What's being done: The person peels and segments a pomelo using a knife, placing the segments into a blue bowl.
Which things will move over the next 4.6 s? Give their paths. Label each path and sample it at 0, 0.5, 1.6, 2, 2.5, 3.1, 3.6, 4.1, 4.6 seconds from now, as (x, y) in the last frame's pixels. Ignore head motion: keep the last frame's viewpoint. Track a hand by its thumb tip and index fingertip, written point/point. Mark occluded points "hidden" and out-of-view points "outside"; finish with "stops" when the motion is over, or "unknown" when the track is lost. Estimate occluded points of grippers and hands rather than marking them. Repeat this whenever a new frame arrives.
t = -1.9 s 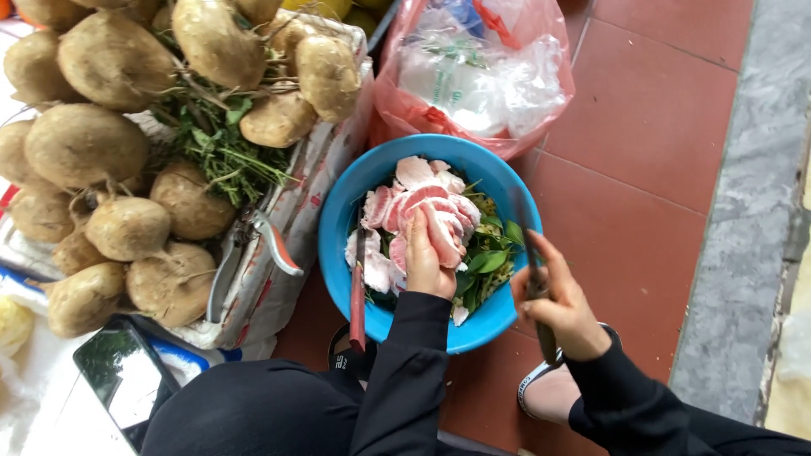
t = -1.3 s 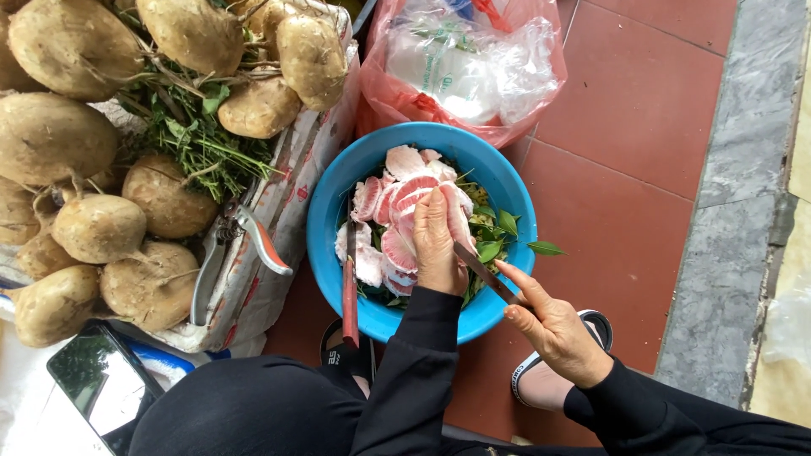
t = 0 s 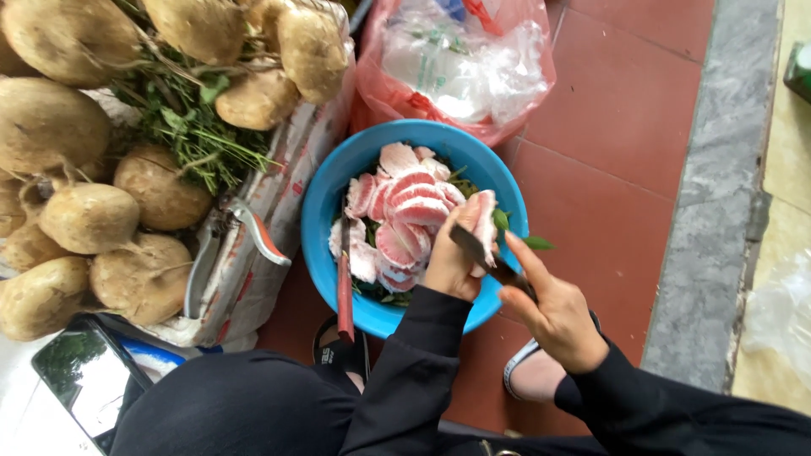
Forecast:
knife with dark blade and brown wooden handle: (504, 272) (502, 270) (516, 272) (544, 259) (555, 253) (574, 244) (531, 248) (480, 283) hidden
pink pomelo segment: (482, 229) (484, 234) (491, 239) (504, 249) (497, 259) (504, 248) (480, 229) (420, 222) (449, 221)
left hand: (476, 191)/(486, 210) (488, 192)/(490, 213) (506, 206)/(505, 215) (514, 214)/(516, 202) (510, 227)/(520, 214) (516, 239)/(516, 226) (486, 209)/(485, 206) (384, 198)/(422, 201) (427, 206)/(442, 194)
right hand: (499, 293)/(506, 237) (498, 286)/(507, 232) (511, 293)/(524, 235) (535, 261)/(521, 229) (569, 229)/(530, 234) (596, 221)/(548, 233) (543, 224)/(521, 224) (468, 263)/(500, 241) (461, 225)/(464, 216)

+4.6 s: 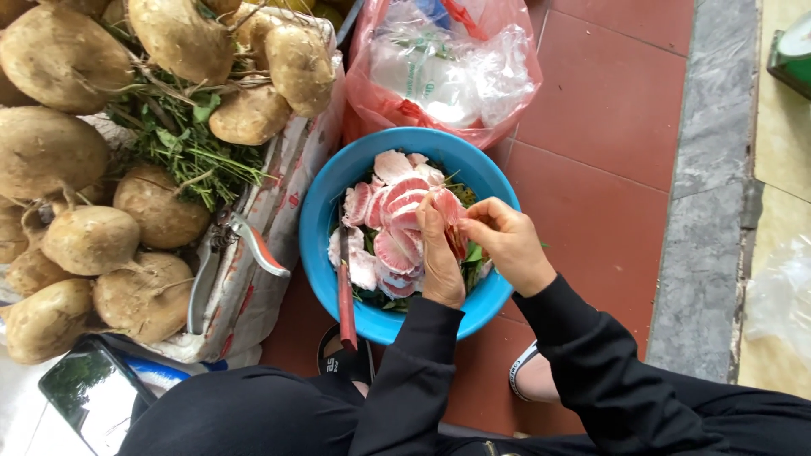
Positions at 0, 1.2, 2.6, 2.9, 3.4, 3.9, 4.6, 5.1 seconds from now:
pink pomelo segment: (449, 222) (454, 233) (480, 239) (484, 238) (487, 240) (485, 242) (489, 242) (494, 236)
left hand: (426, 207)/(440, 195) (433, 196)/(448, 204) (478, 209)/(477, 199) (488, 211)/(482, 197) (494, 214)/(489, 199) (490, 216)/(490, 202) (502, 227)/(498, 209) (496, 222)/(501, 203)
right hand: (461, 225)/(463, 216) (491, 229)/(493, 237) (519, 209)/(518, 202) (512, 208)/(511, 203) (521, 213)/(514, 213) (518, 216)/(514, 217) (514, 219)/(511, 219) (509, 228)/(508, 228)

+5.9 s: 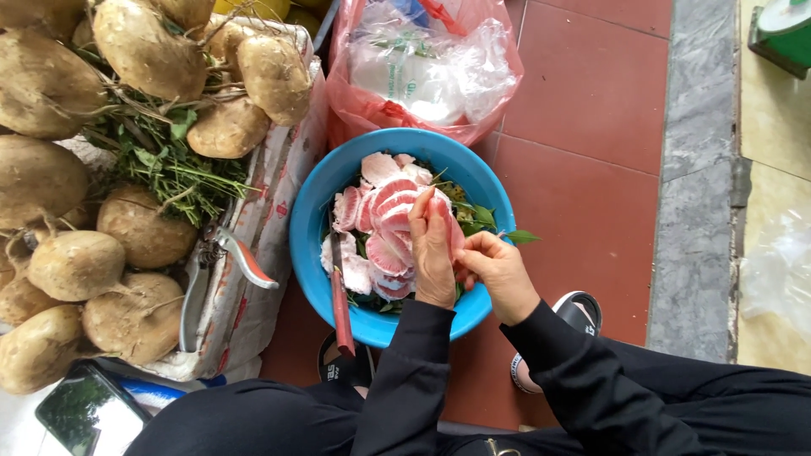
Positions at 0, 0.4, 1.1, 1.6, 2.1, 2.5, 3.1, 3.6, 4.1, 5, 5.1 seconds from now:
knife with dark blade and brown wooden handle: (446, 303) (446, 303) (446, 303) hidden hidden hidden hidden hidden hidden (448, 283) (448, 277)
pink pomelo segment: (451, 234) (446, 237) (446, 234) (460, 233) (461, 233) (464, 234) (460, 234) (460, 232) (460, 232) (425, 234) (424, 235)
left hand: (432, 211)/(429, 188) (429, 211)/(425, 205) (418, 208)/(443, 192) (454, 216)/(449, 189) (459, 216)/(446, 201) (467, 217)/(448, 202) (460, 218)/(442, 205) (453, 214)/(443, 200) (454, 216)/(446, 199) (405, 205)/(417, 204) (402, 207)/(419, 203)
right hand: (456, 252)/(457, 252) (472, 264)/(471, 263) (479, 249)/(493, 238) (469, 226)/(474, 219) (476, 230)/(477, 222) (472, 223)/(477, 215) (471, 227)/(476, 219) (476, 238)/(473, 236) (471, 249)/(472, 247) (438, 293)/(445, 259) (437, 295)/(443, 251)

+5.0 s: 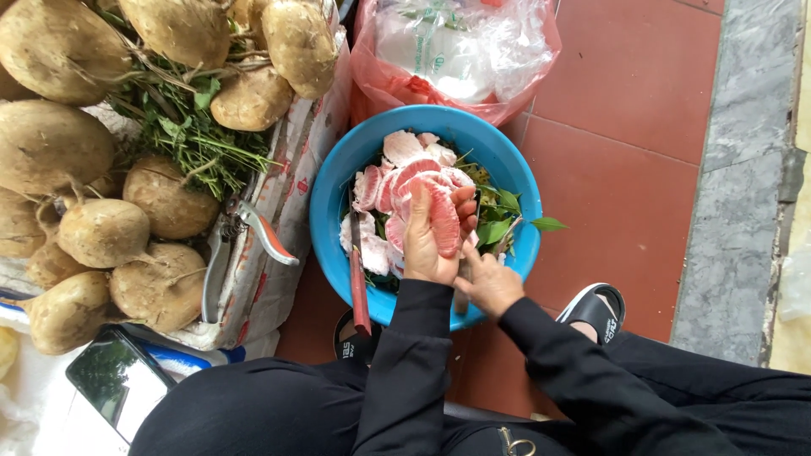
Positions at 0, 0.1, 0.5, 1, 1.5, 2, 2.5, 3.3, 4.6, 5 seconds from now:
knife with dark blade and brown wooden handle: (464, 269) (464, 263) (509, 283) (528, 289) (532, 299) (492, 291) (488, 285) (488, 266) (508, 267) (536, 237)
pink pomelo segment: (442, 218) (441, 218) (445, 217) (431, 219) (457, 222) (442, 215) (441, 214) (451, 211) (480, 215) (491, 240)
left hand: (423, 187)/(436, 186) (420, 189)/(437, 185) (422, 188)/(429, 175) (399, 188)/(418, 181) (423, 187)/(438, 200) (399, 200)/(407, 174) (397, 201)/(402, 175) (416, 202)/(416, 180) (457, 189)/(467, 163) (477, 196)/(489, 166)
right hand: (453, 278)/(462, 243) (451, 280)/(460, 235) (520, 301)/(516, 256) (547, 306)/(518, 303) (522, 311)/(513, 256) (496, 314)/(493, 259) (490, 309)/(488, 251) (479, 292)/(481, 232) (499, 293)/(510, 224) (532, 256)/(528, 204)

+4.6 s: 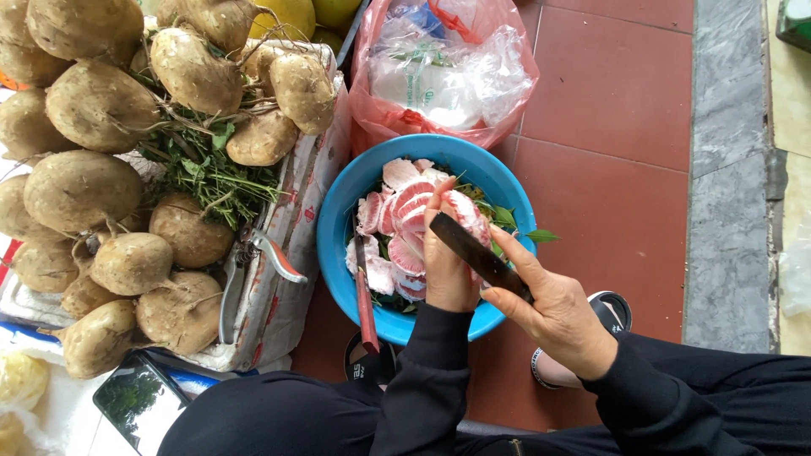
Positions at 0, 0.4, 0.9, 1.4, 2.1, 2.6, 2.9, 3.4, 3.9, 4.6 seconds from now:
knife with dark blade and brown wooden handle: (494, 269) (516, 238) (513, 278) (501, 267) (536, 245) (510, 255) (507, 258) (528, 230) (527, 265) (534, 246)
pink pomelo segment: (468, 225) (480, 247) (479, 237) (486, 238) (488, 243) (492, 238) (487, 239) (489, 246) (489, 246) (495, 258)
left hand: (444, 203)/(453, 180) (463, 208)/(473, 181) (462, 203)/(477, 177) (478, 209)/(491, 184) (473, 207)/(488, 181) (485, 211)/(488, 183) (475, 211)/(478, 183) (486, 217)/(498, 192) (483, 218)/(502, 194) (495, 228)/(512, 217)
right hand: (491, 296)/(497, 231) (516, 257)/(509, 211) (513, 305)/(512, 233) (498, 292)/(496, 235) (546, 271)/(533, 210) (503, 280)/(506, 219) (504, 281)/(510, 219) (530, 255)/(516, 209) (528, 291)/(524, 218) (531, 262)/(514, 213)

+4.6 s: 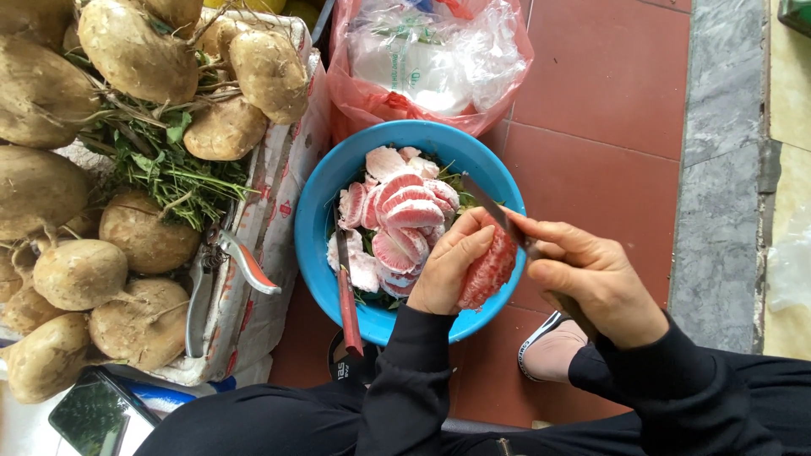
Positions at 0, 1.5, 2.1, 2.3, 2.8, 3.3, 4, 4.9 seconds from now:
knife with dark blade and brown wooden handle: (530, 250) (569, 236) (489, 276) (494, 256) stops
pink pomelo segment: (488, 263) (466, 263) (432, 234) (452, 233) (664, 226) outside outside outside
small clear plastic bag: (789, 262) (789, 262) (789, 262) (789, 262) (789, 262) (789, 262) (808, 314) (765, 325)
left hand: (489, 232)/(507, 219) (466, 232)/(488, 218) (414, 206)/(418, 194) (432, 208)/(443, 192) (543, 220)/(513, 169) (501, 258)/(490, 220) (766, 323)/(772, 325) (709, 338)/(708, 335)
right hand: (527, 270)/(510, 215) (554, 225)/(543, 202) (469, 263)/(475, 257) (476, 234)/(481, 198) (676, 231)/(665, 196) outside outside outside

